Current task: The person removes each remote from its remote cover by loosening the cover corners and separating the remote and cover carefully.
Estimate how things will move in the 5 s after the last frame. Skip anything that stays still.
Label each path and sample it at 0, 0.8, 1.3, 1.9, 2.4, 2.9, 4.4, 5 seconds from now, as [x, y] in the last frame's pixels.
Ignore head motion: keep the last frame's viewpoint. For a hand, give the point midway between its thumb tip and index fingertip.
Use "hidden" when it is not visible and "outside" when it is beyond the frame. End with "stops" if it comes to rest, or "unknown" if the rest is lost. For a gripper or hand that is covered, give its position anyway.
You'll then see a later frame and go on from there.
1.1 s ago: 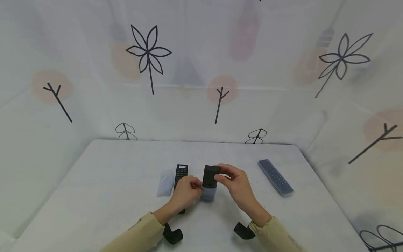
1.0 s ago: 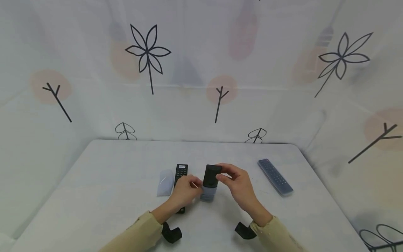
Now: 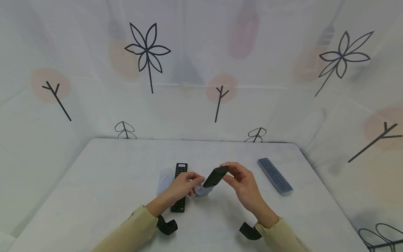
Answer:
long black remote control: [212, 181] [215, 174] [215, 172] [213, 172] [213, 177] [216, 177] stops
translucent silicone remote cover: [202, 190] [199, 180] [198, 175] [195, 172] [196, 173] [198, 172] [195, 174] [193, 175]
left hand: [209, 181] [203, 175] [199, 170] [194, 167] [194, 168] [195, 168] [189, 171] [188, 173]
right hand: [227, 172] [235, 163] [237, 163] [235, 168] [233, 177] [236, 177] [241, 180] [242, 180]

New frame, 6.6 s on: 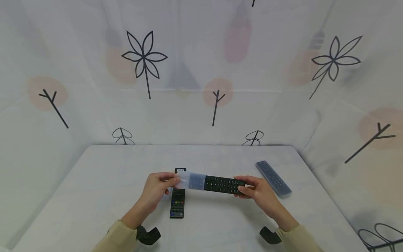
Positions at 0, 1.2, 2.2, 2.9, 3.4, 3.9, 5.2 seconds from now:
translucent silicone remote cover: [190, 181] [187, 182] [187, 186] [185, 186] stops
left hand: [184, 179] [181, 180] [181, 184] [180, 185] stops

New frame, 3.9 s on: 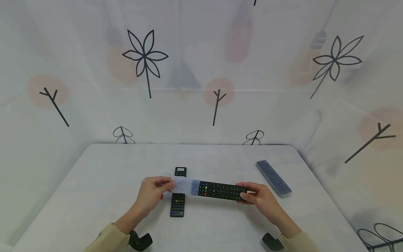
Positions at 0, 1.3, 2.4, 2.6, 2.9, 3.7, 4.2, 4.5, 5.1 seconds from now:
long black remote control: [220, 190] [220, 190] [220, 191] [225, 189] [228, 188] [227, 192] [226, 194] [226, 195] [225, 202]
translucent silicone remote cover: [185, 185] [183, 185] [182, 185] [174, 180] [173, 179] [181, 179] [186, 183] [191, 186] [195, 193]
left hand: [179, 184] [178, 183] [177, 183] [171, 180] [170, 178] [178, 177] [184, 179] [190, 182] [199, 186]
right hand: [244, 190] [244, 191] [244, 191] [248, 189] [252, 187] [250, 187] [251, 185] stops

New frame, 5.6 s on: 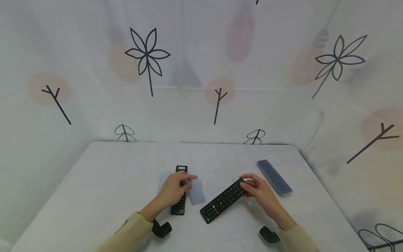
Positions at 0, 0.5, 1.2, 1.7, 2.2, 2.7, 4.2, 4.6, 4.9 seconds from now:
long black remote control: [224, 200] [220, 197] [211, 193] [214, 192] [209, 191] stops
right hand: [246, 181] [240, 176] [226, 173] [226, 171] [221, 173] [218, 173] [255, 167] [275, 165] [283, 167]

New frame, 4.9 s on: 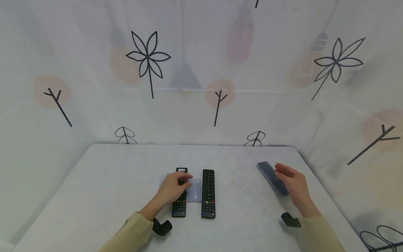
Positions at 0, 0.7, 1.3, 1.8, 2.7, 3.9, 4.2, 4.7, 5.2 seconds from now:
remote in a translucent bluish cover: [274, 179] [274, 180] [272, 179] [269, 179] [249, 182] [219, 195] [219, 198] [221, 194] [215, 174]
right hand: [283, 169] [288, 179] [285, 180] [281, 180] [259, 183] [230, 195] [230, 197] [233, 188] [237, 179]

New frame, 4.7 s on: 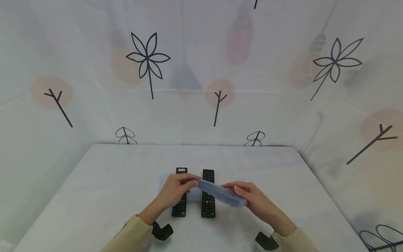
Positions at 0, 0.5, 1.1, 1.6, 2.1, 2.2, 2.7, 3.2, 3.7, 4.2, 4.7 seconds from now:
remote in a translucent bluish cover: [220, 193] [215, 174] [217, 177] [216, 179] [213, 187] [213, 189] [206, 201] [203, 210] stops
left hand: [205, 182] [202, 179] [205, 183] [206, 188] [206, 194] [207, 194] [206, 184] [210, 192] [209, 202] [210, 200] [209, 197]
right hand: [233, 187] [236, 179] [236, 176] [233, 175] [228, 179] [227, 180] [218, 190] [212, 198] [211, 201] [211, 199] [211, 197]

